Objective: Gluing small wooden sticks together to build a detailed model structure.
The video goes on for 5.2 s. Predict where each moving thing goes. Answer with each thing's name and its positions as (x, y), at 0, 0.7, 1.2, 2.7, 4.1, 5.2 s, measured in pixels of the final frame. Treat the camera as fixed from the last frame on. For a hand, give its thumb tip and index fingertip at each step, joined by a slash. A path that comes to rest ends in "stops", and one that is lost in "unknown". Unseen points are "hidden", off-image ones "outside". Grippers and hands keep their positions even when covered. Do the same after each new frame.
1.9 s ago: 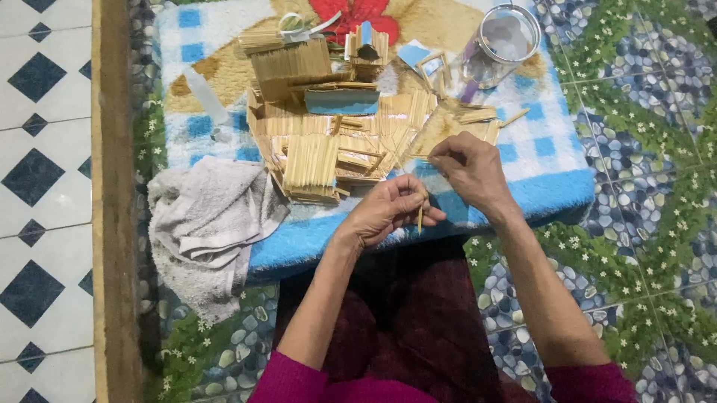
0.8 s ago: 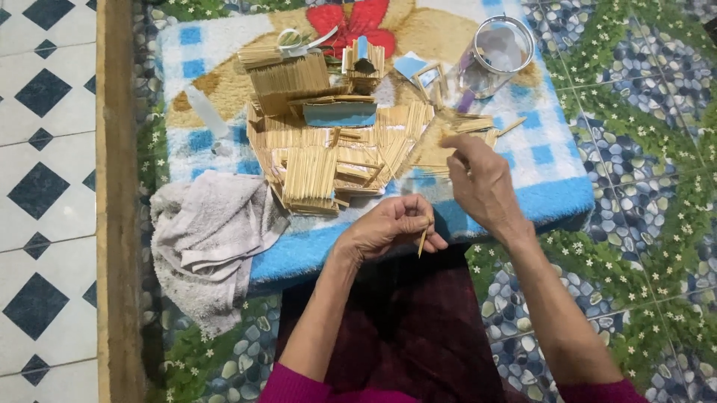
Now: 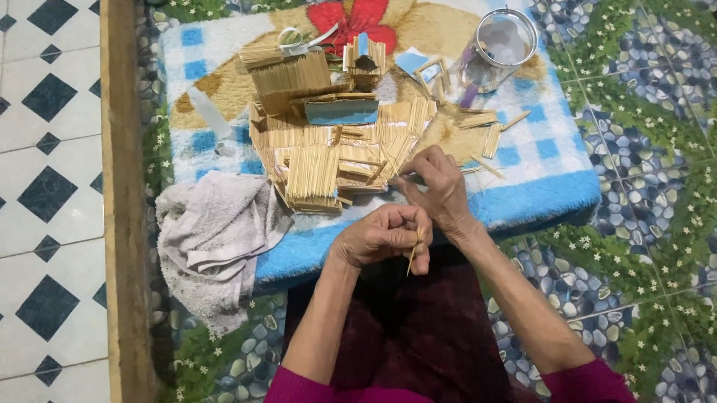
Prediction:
small bunch of thin wooden sticks: (413, 253) (422, 248) (427, 237) hidden hidden hidden
pile of loose wooden sticks: (403, 140) (403, 140) (403, 140) (408, 138) (401, 158) (423, 149)
left hand: (418, 238)/(423, 237) (427, 237)/(426, 234) (429, 220)/(428, 220) (444, 169)/(443, 158) (386, 170)/(387, 158) (433, 163)/(433, 150)
right hand: (393, 177)/(405, 175) (437, 175)/(444, 179) (484, 151)/(472, 153) (495, 166)/(495, 169) (501, 162)/(500, 168) (501, 161)/(499, 168)

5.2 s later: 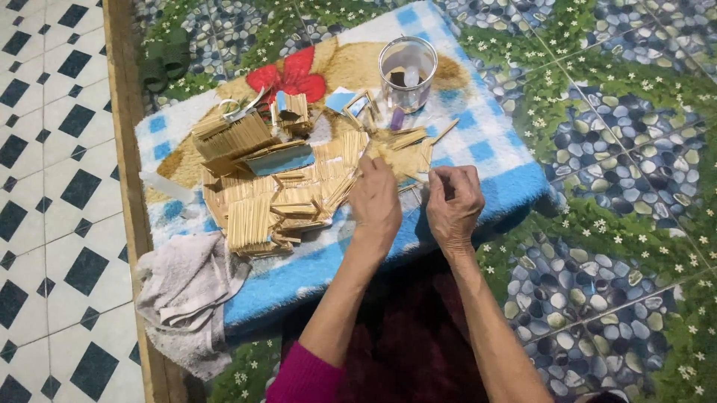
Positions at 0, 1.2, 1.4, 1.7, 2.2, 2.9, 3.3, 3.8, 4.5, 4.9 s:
pile of loose wooden sticks: (379, 168) (381, 167) (383, 165) (381, 172) (388, 162) (384, 164) (390, 163) (392, 173) (390, 174) (385, 172)
left hand: (381, 181)/(378, 170) (356, 172)/(365, 163) (369, 179)/(381, 170) (349, 179)/(355, 142) (376, 195)/(394, 160) (378, 208)/(398, 172) (373, 184)/(382, 152) (363, 179)/(372, 151) (366, 184)/(374, 149) (336, 139)/(357, 126)

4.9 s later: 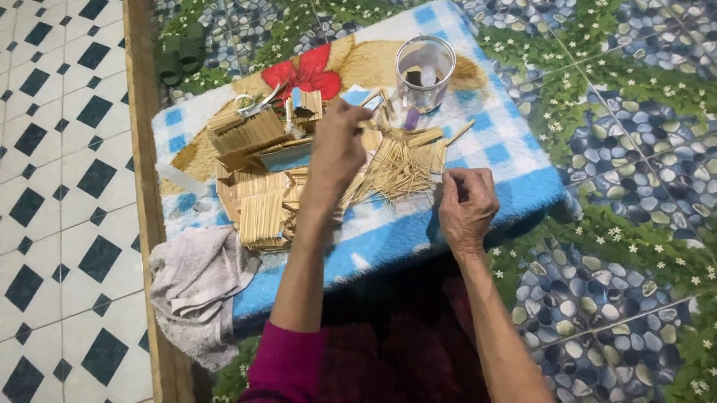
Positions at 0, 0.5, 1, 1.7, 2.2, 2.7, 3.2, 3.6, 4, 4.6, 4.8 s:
pile of loose wooden sticks: (398, 169) (398, 169) (403, 168) (404, 162) (374, 173) stops
left hand: (350, 133)/(371, 121) (347, 169)/(351, 166) (367, 176)/(370, 172) (395, 181)/(405, 176) (367, 240)/(372, 234) (358, 251)/(361, 248) (358, 252)/(359, 247) (355, 249)/(361, 246) (357, 247)/(361, 244) (362, 244)/(363, 240) (363, 236)/(362, 225)
right hand: (448, 169)/(448, 175) (450, 167)/(450, 174) (452, 166)/(450, 174) (442, 173)/(445, 177) (380, 187)/(377, 173) (348, 197)/(335, 192) (354, 199)/(348, 203) (372, 193)/(367, 199) (368, 198)/(355, 199) (383, 189)/(361, 194) (414, 172)/(395, 171)

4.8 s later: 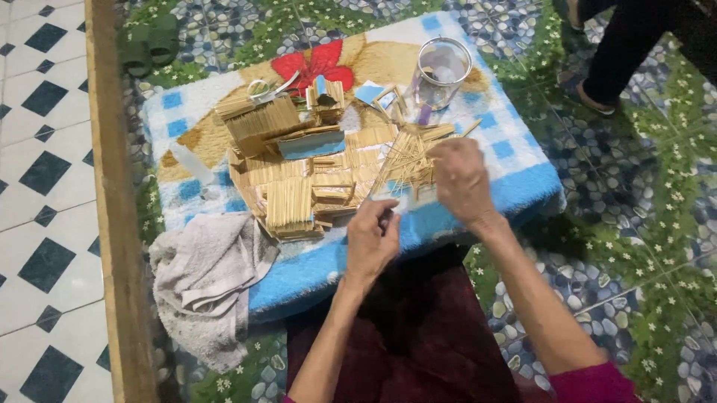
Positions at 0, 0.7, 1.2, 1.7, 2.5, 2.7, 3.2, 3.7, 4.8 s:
left hand: (397, 217)/(398, 206) (412, 201)/(401, 174) (417, 202)/(412, 181) (410, 197)/(400, 176) (399, 196)/(405, 181) (400, 198)/(404, 183) (402, 197)/(404, 182) (409, 197)/(406, 183) (399, 195)/(403, 198)
right hand: (444, 158)/(426, 157) (408, 154)/(412, 151) (431, 153)/(433, 151) (449, 193)/(443, 199) (421, 183)/(413, 196) (419, 177)/(412, 189) (436, 158)/(437, 154) (427, 178)/(431, 174) (408, 170)/(410, 166)

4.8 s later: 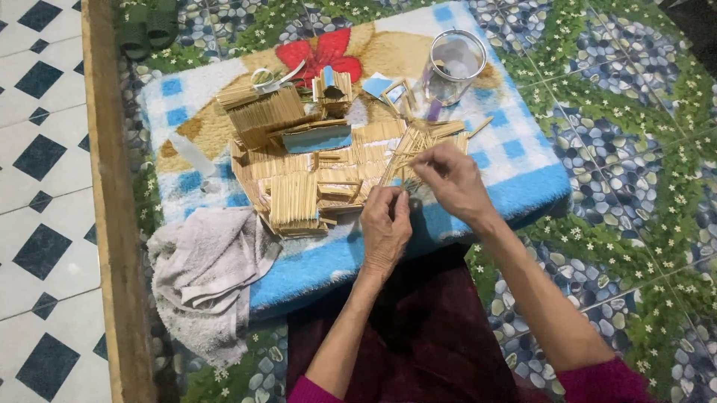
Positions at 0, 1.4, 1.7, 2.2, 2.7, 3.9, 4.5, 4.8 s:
left hand: (403, 195)/(407, 198) (401, 197)/(407, 196) (404, 197)/(410, 196) (404, 197)/(411, 197) (409, 195)/(401, 190) (389, 235)/(387, 233) (391, 235)/(388, 228) (406, 211)/(404, 194)
right hand: (413, 168)/(415, 165) (399, 184)/(402, 177) (403, 183)/(409, 181) (408, 184)/(413, 184) (403, 152)/(408, 157) (374, 171)/(375, 175) (427, 157)/(431, 153) (476, 184)/(478, 181)

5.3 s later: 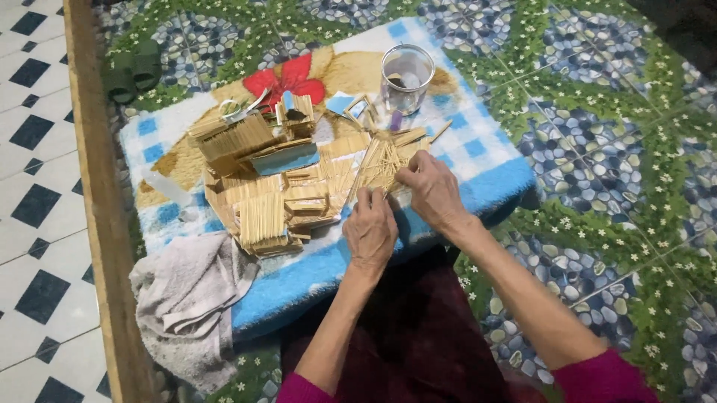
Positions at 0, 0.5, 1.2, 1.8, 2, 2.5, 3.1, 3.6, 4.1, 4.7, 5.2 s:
single thin wooden stick: hidden (397, 175) (382, 149) (336, 161) (336, 160) (350, 159) (349, 167) (348, 162) (331, 168) (375, 176) (317, 187)
left hand: (383, 200)/(380, 194) (382, 201)/(378, 189) (446, 349)/(430, 332) (376, 251)/(373, 234) stops
right hand: (410, 175)/(402, 182) (401, 169)/(400, 175) (379, 152)/(378, 140) (336, 158)/(340, 155) (338, 158)/(340, 155) (355, 152)/(356, 149) (353, 166)/(353, 168) (351, 162)/(352, 160) (333, 169)/(334, 166) (381, 180)/(386, 171) (328, 180)/(324, 188)

